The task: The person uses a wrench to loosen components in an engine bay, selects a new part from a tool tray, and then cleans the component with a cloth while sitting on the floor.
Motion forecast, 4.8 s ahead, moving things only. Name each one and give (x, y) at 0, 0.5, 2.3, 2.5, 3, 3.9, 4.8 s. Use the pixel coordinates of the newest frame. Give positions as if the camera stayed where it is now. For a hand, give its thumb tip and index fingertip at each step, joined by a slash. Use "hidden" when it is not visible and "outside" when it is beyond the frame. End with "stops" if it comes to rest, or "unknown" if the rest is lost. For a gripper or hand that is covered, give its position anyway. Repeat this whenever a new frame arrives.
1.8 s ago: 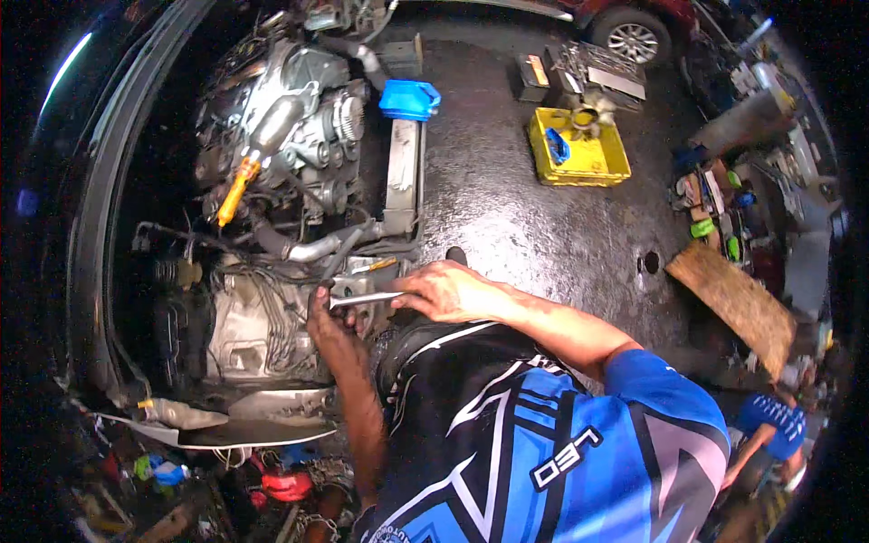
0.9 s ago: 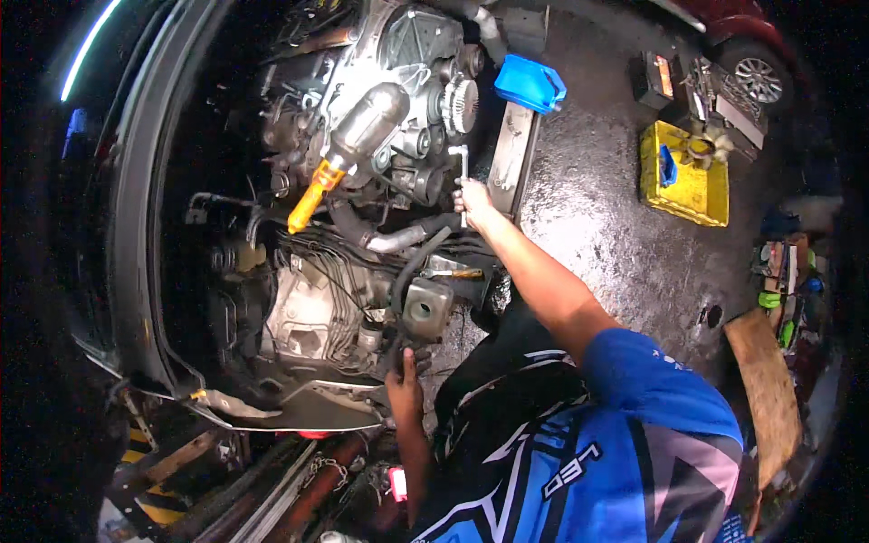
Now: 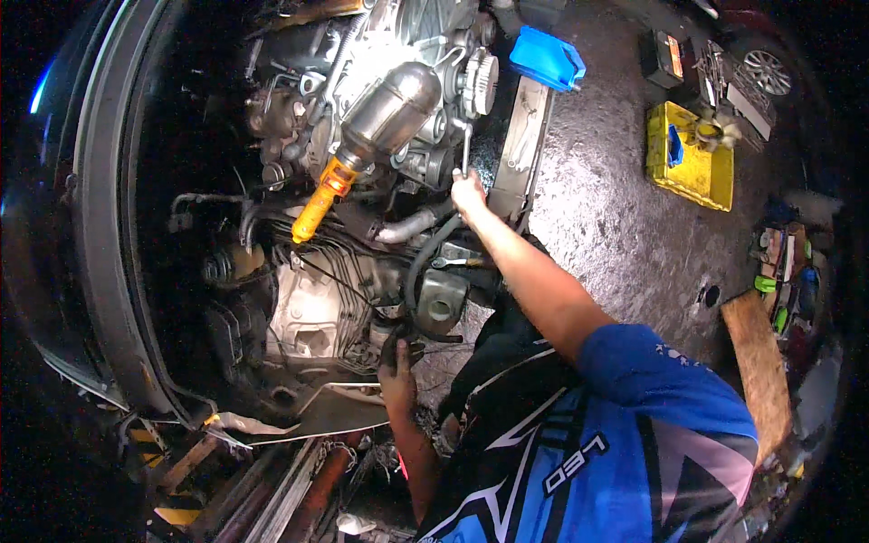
long steel socket wrench handle: (466, 160) (473, 171) (567, 260) (629, 199) (701, 288) (708, 178) (739, 117)
short chrome socket: (458, 124) (460, 133) (515, 261) (614, 187) (664, 73) outside hidden
left hand: (400, 344)/(400, 350) (425, 317)/(412, 293) (539, 259)/(516, 242) (616, 200)/(592, 201) (556, 191)/(551, 192) (690, 1)/outside (732, 86)/(729, 83)
right hand: (459, 170)/(467, 169) (473, 185)/(482, 179) (588, 278)/(583, 262) (633, 229)/(637, 230) (688, 295)/(689, 292) (706, 177)/(698, 185) (748, 107)/(744, 111)

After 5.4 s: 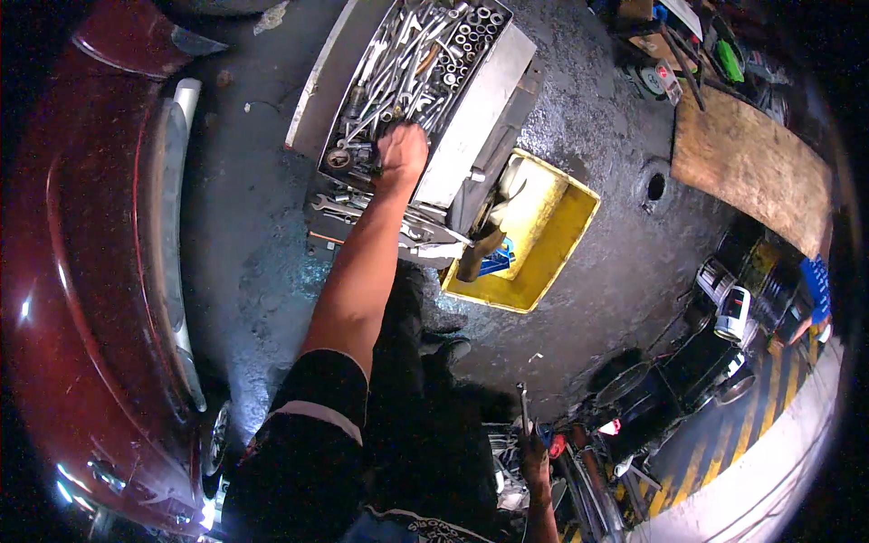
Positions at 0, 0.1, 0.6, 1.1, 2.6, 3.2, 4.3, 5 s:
long steel socket wrench handle: (525, 418) (523, 420) (514, 408) (508, 419) (493, 402) (527, 416) (505, 357) (485, 380)
left hand: (421, 136)/(414, 139) (425, 135)/(421, 139) (416, 127)/(398, 120) (406, 120)/(391, 117) (407, 267)/(405, 271) (470, 293)/(460, 293) (373, 113)/(361, 119) (437, 111)/(423, 116)
right hand: (517, 446)/(521, 440) (516, 448)/(519, 443) (514, 440)/(512, 443) (504, 442)/(503, 450) (492, 438)/(498, 419) (521, 434)/(518, 433) (509, 392)/(505, 388) (484, 412)/(487, 405)

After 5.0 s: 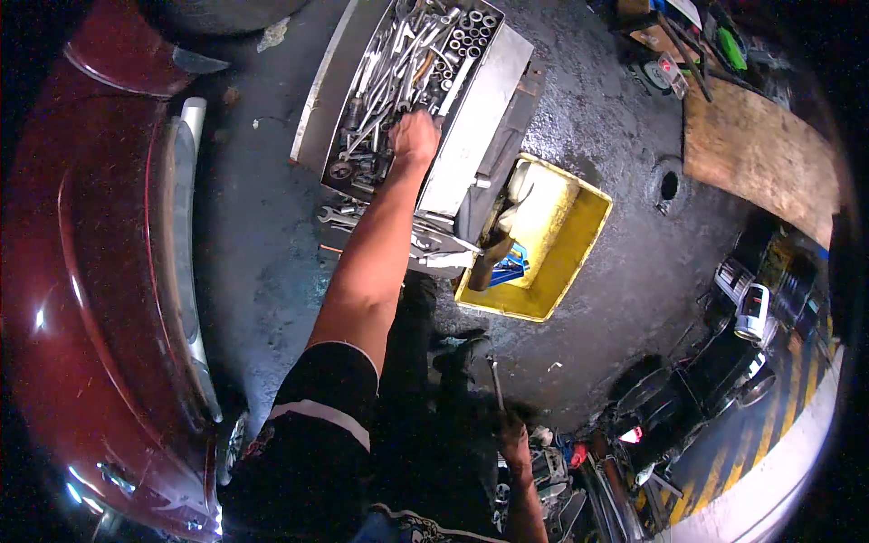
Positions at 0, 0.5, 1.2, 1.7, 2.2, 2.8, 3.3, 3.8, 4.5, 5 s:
long steel socket wrench handle: (498, 391) (499, 385) (499, 383) (497, 382) (498, 381) (499, 378) stops
left hand: (438, 119)/(425, 125) (416, 123)/(411, 124) (424, 152)/(417, 148) (417, 145)/(407, 143) (400, 154)/(391, 150) (393, 158)/(389, 154) (406, 156)/(405, 150) (423, 135)/(414, 132) (416, 136)/(393, 139) (430, 124)/(420, 122)
right hand: (497, 424)/(500, 417) (499, 414)/(499, 417) (497, 411)/(499, 410) (497, 418)/(496, 411) (494, 414)/(497, 407) (497, 408)/(496, 407) (504, 398)/(501, 403) (506, 393)/(498, 397) (502, 399)/(497, 404) (497, 406)/(501, 395)

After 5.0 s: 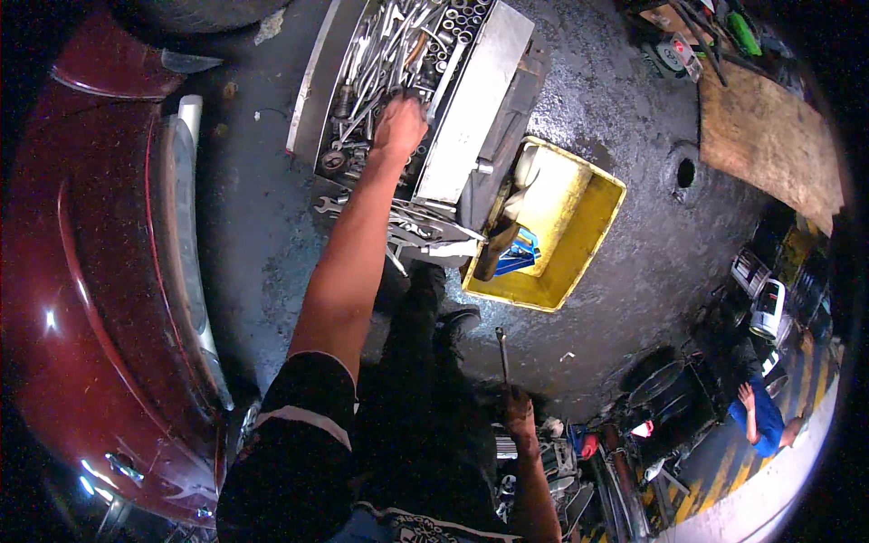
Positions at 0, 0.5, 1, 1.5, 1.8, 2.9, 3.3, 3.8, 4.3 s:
long steel socket wrench handle: (505, 365) (505, 362) (505, 362) (501, 361) (505, 362) (594, 523) outside (603, 518) (602, 519)
deep chrome socket: hidden hidden hidden hidden (410, 141) outside outside (623, 516) (619, 517)
left hand: (426, 109)/(416, 107) (419, 89)/(407, 86) (436, 83)/(423, 84) (396, 136)/(393, 129) (399, 154)/(394, 139) outside/(627, 542) outside/(610, 542) (632, 513)/(622, 508) (618, 518)/(618, 509)
right hand: (502, 399)/(506, 388) (503, 395)/(504, 395) (502, 402)/(500, 391) (502, 397)/(501, 386) (501, 394)/(500, 389) (579, 536)/(566, 532) outside/(573, 539) (586, 521)/(594, 524) (591, 521)/(593, 525)

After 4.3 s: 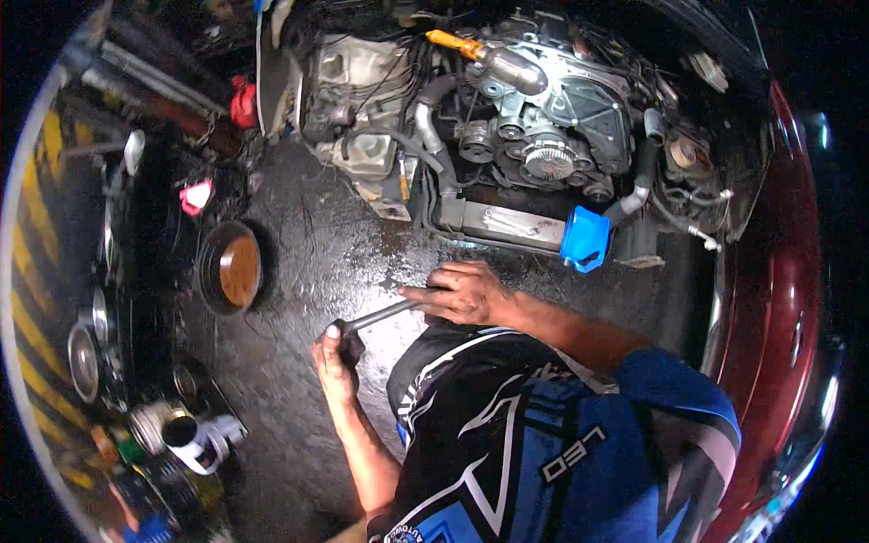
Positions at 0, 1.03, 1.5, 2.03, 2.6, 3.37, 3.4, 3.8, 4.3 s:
long steel socket wrench handle: (386, 314) (388, 155) (431, 195) (478, 170) (469, 171) (490, 183) (490, 182) (483, 199) (484, 189)
deep chrome socket: (348, 348) (360, 131) (479, 164) (511, 163) (508, 165) (519, 170) (519, 169) (513, 192) (518, 177)
left hand: (326, 326)/(343, 332) (376, 119)/(375, 131) (406, 209)/(404, 211) (473, 163)/(465, 161) (455, 164)/(444, 161) (422, 78)/(422, 82) (420, 78)/(420, 82) (447, 153)/(449, 163) (439, 167)/(452, 172)
right hand: (427, 312)/(400, 291) (387, 173)/(409, 151) (484, 177)/(483, 175) (511, 178)/(507, 171) (503, 172)/(503, 173) (477, 167)/(467, 180) (477, 168)/(467, 181) (455, 186)/(457, 193) (461, 191)/(454, 200)

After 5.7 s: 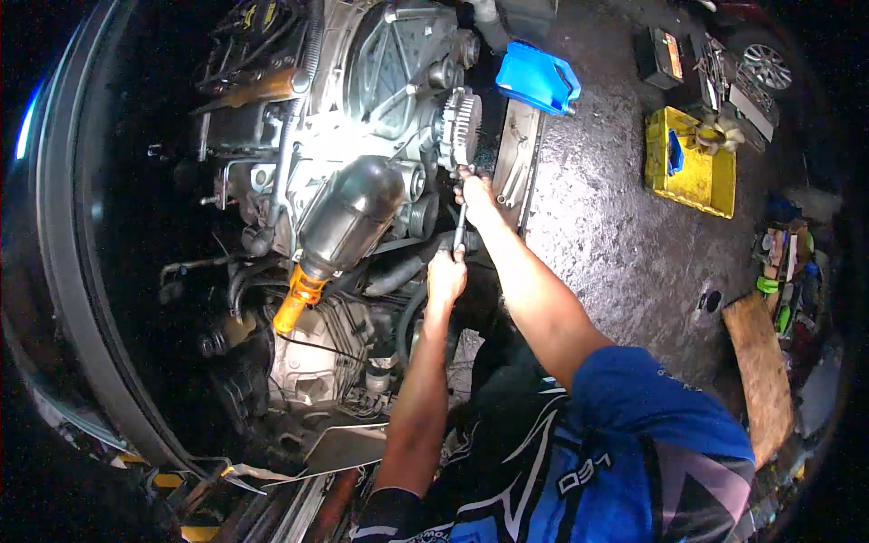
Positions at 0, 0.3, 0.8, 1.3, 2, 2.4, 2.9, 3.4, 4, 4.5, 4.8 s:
long steel socket wrench handle: (462, 220) (469, 223) (464, 205) (468, 193) (468, 198) (464, 199) (471, 197) (465, 203) stops
deep chrome socket: (456, 172) (444, 169) (443, 162) (448, 153) (446, 158) (441, 159) (447, 156) (441, 167) (441, 165) (435, 171) (443, 171)
left hand: (461, 245)/(453, 248) (474, 242)/(464, 249) (456, 235)/(449, 243) (419, 419)/(419, 404) (416, 387)/(408, 378) (429, 384)/(421, 373) (417, 382)/(412, 375) (384, 251)/(383, 277) (374, 255)/(366, 263) (375, 254)/(348, 266) (376, 253)/(358, 258)
right hand: (463, 168)/(460, 168) (455, 175)/(457, 171) (459, 204)/(453, 219) (463, 209)/(459, 233) (463, 215)/(465, 234) (461, 215)/(459, 235) (469, 207)/(464, 232) (466, 219)/(465, 243) (466, 213)/(464, 241) stops

